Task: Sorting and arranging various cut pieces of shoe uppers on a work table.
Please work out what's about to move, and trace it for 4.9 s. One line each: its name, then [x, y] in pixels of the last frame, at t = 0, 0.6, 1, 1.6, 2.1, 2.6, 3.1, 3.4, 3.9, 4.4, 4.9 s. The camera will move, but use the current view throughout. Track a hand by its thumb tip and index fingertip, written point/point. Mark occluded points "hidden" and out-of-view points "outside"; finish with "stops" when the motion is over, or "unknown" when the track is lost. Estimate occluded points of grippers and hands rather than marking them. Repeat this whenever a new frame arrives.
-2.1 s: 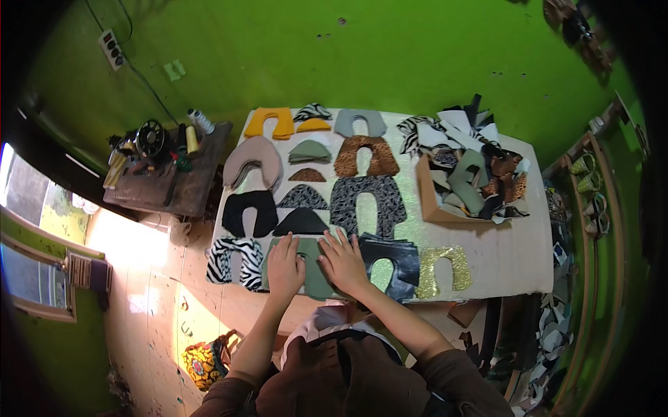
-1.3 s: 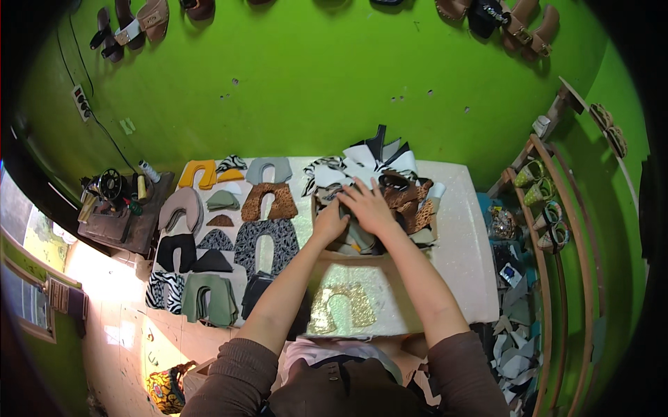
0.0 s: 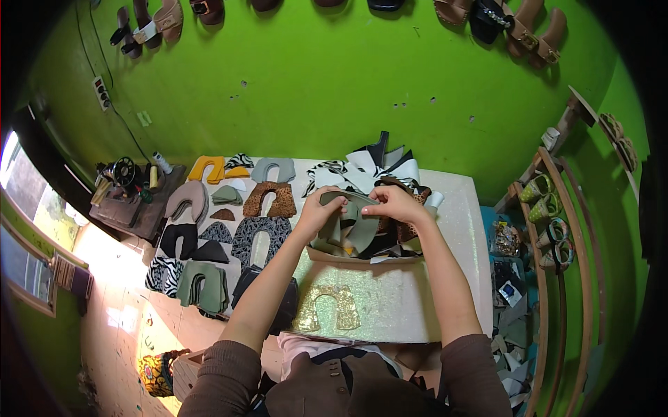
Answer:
green U-shaped shoe upper: [355, 208] [314, 223] [240, 252] [207, 280] [204, 277] stops
green U-shaped shoe upper: hidden hidden [339, 212] [339, 212] [339, 212] [339, 212] [339, 212] [339, 212] [346, 211] [344, 206] [335, 198]
left hand: [342, 199]/[343, 196] [294, 241]/[305, 238] [224, 261]/[235, 255] [193, 285]/[198, 276] [197, 283]/[194, 268] [210, 290]/[206, 273] [260, 265]/[260, 258] [320, 227]/[318, 219] [339, 216]/[338, 199] [333, 205]/[333, 198] [332, 205]/[326, 187]
right hand: [362, 213]/[369, 207] [336, 210]/[332, 211] [266, 262]/[259, 252] [227, 287]/[224, 278] [225, 285]/[230, 267] [215, 294]/[220, 275] [275, 260]/[275, 255] [347, 226]/[346, 221] [357, 219]/[354, 212] [347, 215]/[351, 205] [353, 193]/[351, 189]

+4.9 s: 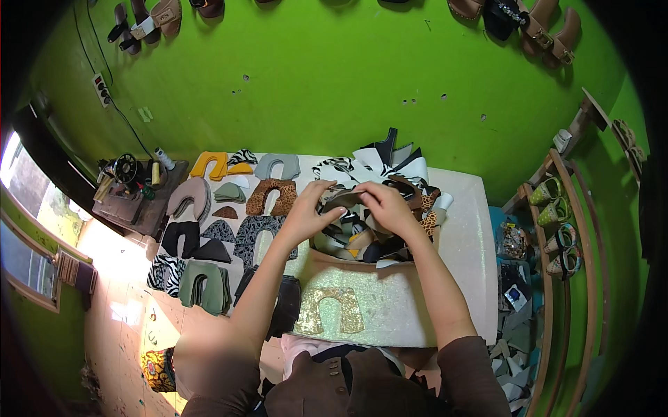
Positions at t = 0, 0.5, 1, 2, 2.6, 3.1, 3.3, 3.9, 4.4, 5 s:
green U-shaped shoe upper: [343, 199] [333, 209] [310, 233] [215, 276] [201, 277] stops
left hand: [340, 207]/[334, 188] [319, 206]/[320, 208] [279, 228]/[291, 227] [200, 272]/[201, 271] [224, 285]/[224, 268] [229, 291]/[231, 278] [231, 292]/[233, 278] [230, 281]/[231, 274] [307, 251]/[308, 249] [370, 210]/[365, 210]
right hand: [363, 195]/[360, 190] [349, 215]/[342, 208] [334, 223]/[327, 221] [227, 280]/[231, 272] [226, 301]/[225, 285] [229, 313]/[230, 297] [230, 313]/[233, 297] [242, 308]/[242, 299] [328, 271]/[327, 266] [395, 198]/[394, 193]

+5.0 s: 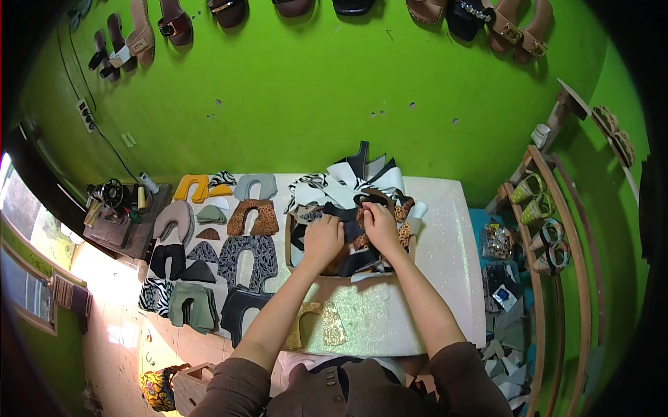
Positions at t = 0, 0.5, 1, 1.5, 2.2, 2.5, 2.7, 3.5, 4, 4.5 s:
black shoe upper piece: [347, 216] [352, 219] [352, 187] [337, 199] hidden hidden hidden hidden hidden hidden
leopard-print shoe upper pieces: [399, 217] [399, 217] [399, 217] [399, 217] [367, 230] [357, 227] [357, 222] [346, 237] [319, 234] [245, 247]
left hand: [341, 225]/[336, 225] [340, 217]/[336, 216] [320, 195]/[319, 189] [343, 217]/[336, 201] [352, 225]/[357, 217] [345, 222]/[350, 221] [324, 220]/[334, 225] [328, 227]/[340, 226] [305, 218]/[308, 224] [233, 230]/[240, 234]
right hand: [365, 211]/[364, 206] [356, 204]/[359, 201] [367, 169]/[363, 167] [352, 199]/[344, 186] [375, 223]/[374, 212] [379, 209]/[381, 206] [388, 196]/[385, 198] [361, 223]/[359, 220] [331, 237]/[324, 232] [252, 236]/[253, 231]

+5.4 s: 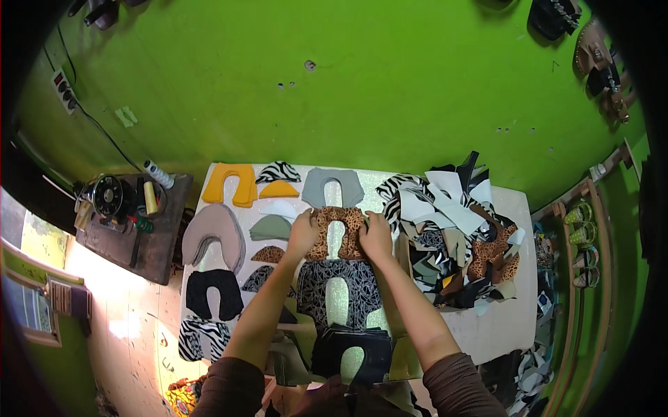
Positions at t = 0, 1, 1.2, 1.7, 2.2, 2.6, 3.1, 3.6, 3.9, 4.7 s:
leopard-print shoe upper pieces: [486, 253] [486, 253] [486, 253] [486, 253] [473, 251] [438, 260] [435, 271] [434, 273] [444, 275] [452, 263]
left hand: [315, 218]/[315, 214] [360, 246]/[356, 224] [406, 267]/[406, 249] [456, 296]/[457, 282] [479, 282]/[476, 277] [455, 271]/[458, 267] [448, 268]/[452, 263] [450, 268]/[452, 263] [463, 272]/[460, 262] [478, 268]/[469, 254]
right hand: [362, 225]/[366, 214] [366, 248]/[368, 225] [412, 271]/[418, 247] [466, 283]/[463, 274] [508, 252]/[503, 246] [490, 254]/[484, 246] [498, 262]/[494, 256] [514, 263]/[510, 259] [509, 266]/[506, 261] [470, 282]/[470, 265]

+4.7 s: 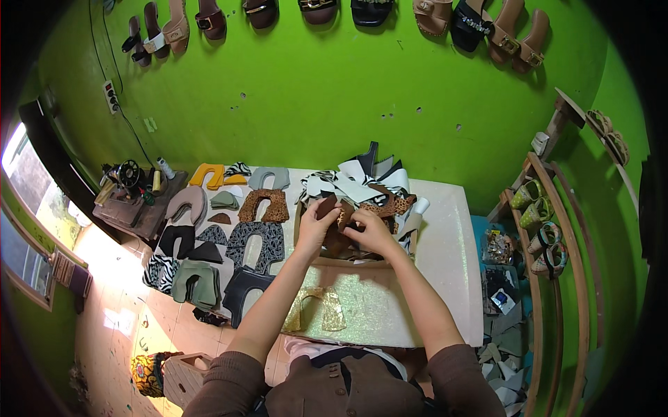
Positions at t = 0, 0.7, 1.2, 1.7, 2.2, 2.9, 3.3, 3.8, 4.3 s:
leopard-print shoe upper pieces: [337, 222] [347, 228] [352, 228] [341, 235] [319, 242] [252, 210] [262, 207] [269, 203] [271, 206]
left hand: [337, 209]/[333, 201] [344, 216]/[333, 198] [352, 228]/[339, 198] [332, 218]/[334, 203] [317, 226]/[320, 205] [243, 202]/[249, 203] [248, 202]/[249, 205] [262, 202]/[256, 190] [268, 209]/[270, 196]
right hand: [344, 232]/[348, 220] [363, 199]/[365, 204] [358, 208]/[359, 212] [360, 217]/[364, 205] [332, 237]/[331, 240] [268, 204]/[268, 203] [275, 207]/[281, 205] [284, 208]/[292, 201] [277, 210]/[278, 198]

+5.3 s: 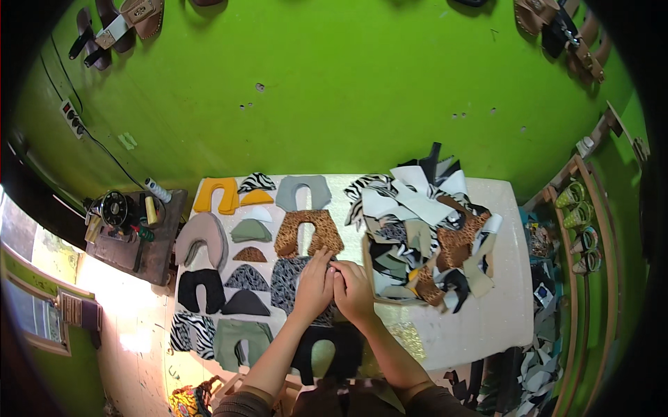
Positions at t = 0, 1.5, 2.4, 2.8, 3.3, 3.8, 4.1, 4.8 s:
leopard-print upper with brown backing: [428, 289] [445, 294] [433, 311] [429, 307] [403, 297] [406, 292] [407, 295] [413, 307]
leopard-print upper with brown backing: [457, 240] [457, 240] [457, 240] [457, 240] [451, 234] [463, 242] [469, 286] [442, 300]
left hand: [331, 270]/[329, 251] [438, 311]/[428, 300] [435, 306]/[429, 297] [423, 310]/[424, 299] [391, 281]/[400, 272] [391, 272]/[405, 265] [384, 273]/[409, 267] [414, 299]/[406, 281]
right hand: [338, 273]/[335, 264] [455, 295]/[453, 273] [445, 295]/[460, 267] [445, 302]/[444, 296] [462, 224]/[468, 222] [464, 219]/[469, 220] [475, 279]/[484, 269] [454, 291]/[447, 283]

